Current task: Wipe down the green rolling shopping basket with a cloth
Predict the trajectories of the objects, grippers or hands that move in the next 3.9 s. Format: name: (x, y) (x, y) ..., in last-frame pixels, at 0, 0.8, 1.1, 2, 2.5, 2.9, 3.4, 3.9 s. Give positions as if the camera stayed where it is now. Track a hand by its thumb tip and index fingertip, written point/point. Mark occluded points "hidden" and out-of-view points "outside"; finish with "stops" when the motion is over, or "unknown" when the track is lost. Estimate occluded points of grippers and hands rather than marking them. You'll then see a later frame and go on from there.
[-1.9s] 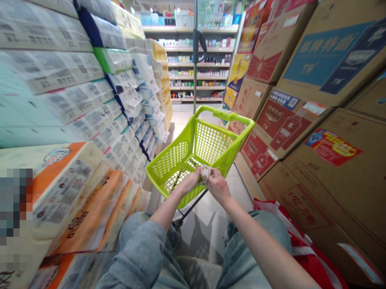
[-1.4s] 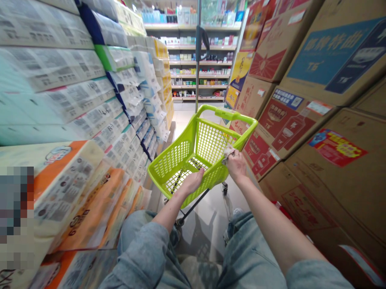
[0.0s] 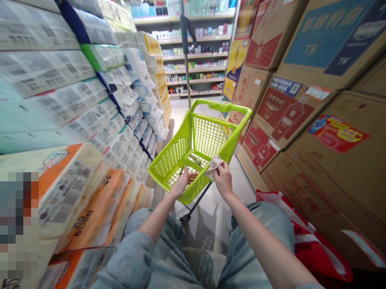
small whitish cloth: (214, 166) (216, 167) (204, 180) (205, 188) (216, 173) (213, 174) (211, 177) (211, 180)
left hand: (188, 167)/(200, 176) (190, 167)/(202, 173) (195, 167)/(204, 171) (199, 179)/(201, 174) (200, 184)/(204, 180) stops
right hand: (214, 168)/(210, 166) (216, 168)/(214, 166) (202, 186)/(198, 186) (206, 187)/(204, 183) (217, 170)/(216, 170) (214, 169)/(214, 171) (213, 172)/(210, 173) (213, 172)/(210, 174)

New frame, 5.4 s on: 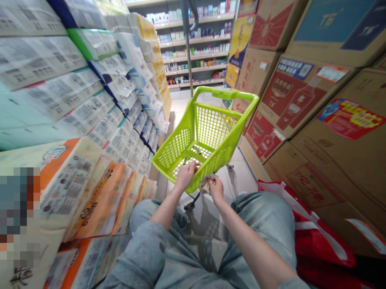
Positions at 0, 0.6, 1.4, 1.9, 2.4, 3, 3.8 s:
small whitish cloth: (206, 184) (210, 171) (229, 150) (227, 154) (224, 160) (211, 181) (206, 166)
left hand: (194, 161)/(200, 166) (202, 163)/(202, 174) (205, 166)/(204, 174) (205, 165)/(205, 174) (203, 162)/(206, 172) (202, 161)/(208, 167) (190, 158)/(196, 155)
right hand: (209, 179)/(207, 178) (208, 174)/(206, 172) (226, 152)/(225, 150) (226, 153)/(224, 154) (224, 156)/(224, 161) (209, 179)/(208, 184) (206, 172)/(203, 174)

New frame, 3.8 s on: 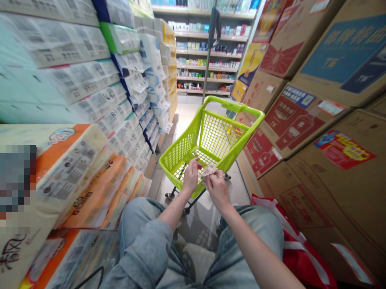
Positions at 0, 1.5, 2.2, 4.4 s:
green rolling shopping basket: (206, 149) (207, 147) (208, 146) (198, 141)
small whitish cloth: (208, 172) (220, 177) (225, 165) (209, 196)
left hand: (194, 162)/(199, 160) (192, 173)/(188, 178) (194, 175)/(190, 179) (207, 171)/(200, 178)
right hand: (207, 177)/(204, 179) (221, 174)/(219, 173) (226, 162)/(225, 161) (212, 195)/(211, 191)

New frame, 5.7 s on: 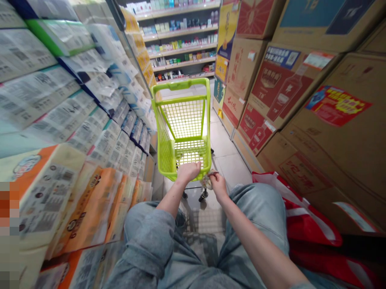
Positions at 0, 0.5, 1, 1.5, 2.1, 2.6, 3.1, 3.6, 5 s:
small whitish cloth: (207, 181) (207, 163) (216, 158) (197, 166) (213, 163) (204, 172) (208, 172) (206, 162) (211, 172)
left hand: (201, 162)/(196, 170) (199, 154)/(202, 161) (191, 164)/(186, 170) (192, 164)/(190, 167) (195, 162)/(192, 168) (201, 164)/(196, 167) (204, 162)/(200, 166) (197, 153)/(207, 152) (207, 159)/(198, 166)
right hand: (210, 175)/(207, 177) (209, 168)/(206, 164) (217, 163)/(214, 160) (194, 172)/(192, 165) (214, 164)/(211, 161) (205, 175)/(202, 168) (208, 174)/(204, 168) (215, 165)/(208, 155) (212, 168)/(209, 164)

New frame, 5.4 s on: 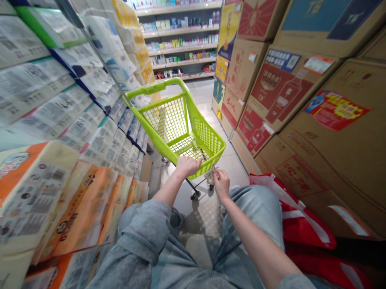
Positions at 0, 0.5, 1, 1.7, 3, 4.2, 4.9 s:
small whitish cloth: (210, 177) (212, 175) (212, 173) (217, 167) (205, 177) (203, 181) (205, 175)
right hand: (215, 172)/(211, 169) (217, 172)/(213, 169) (215, 171)/(211, 168) (219, 166)/(216, 163) (208, 176)/(204, 173) (205, 182)/(200, 178) (206, 177)/(200, 174)

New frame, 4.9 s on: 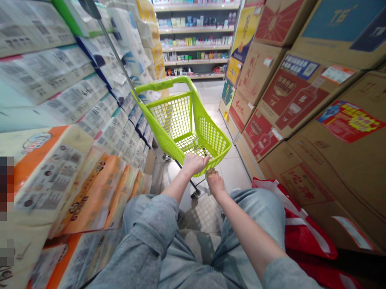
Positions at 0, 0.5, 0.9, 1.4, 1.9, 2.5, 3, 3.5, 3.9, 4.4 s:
green rolling shopping basket: (183, 128) (183, 129) (183, 128) (182, 129) (182, 130) (184, 130) (190, 131) (191, 131) (189, 131) (187, 132)
small whitish cloth: (210, 173) (212, 179) (204, 180) (208, 161) (222, 152) (207, 160) (231, 153) (243, 157) (232, 171) (215, 179)
left hand: (210, 158)/(201, 163) (210, 157)/(201, 163) (209, 156)/(200, 163) (206, 155)/(199, 161) (206, 156)/(199, 164) (207, 156)/(205, 152) (216, 157)/(208, 162) (215, 150)/(206, 156) stops
right hand: (211, 175)/(206, 172) (216, 179)/(212, 176) (206, 179)/(203, 177) (211, 166)/(205, 158) (225, 154)/(220, 150) (209, 167)/(205, 164) (233, 157)/(227, 155) (243, 160)/(239, 158) (232, 172)/(228, 170) (216, 177)/(215, 178)

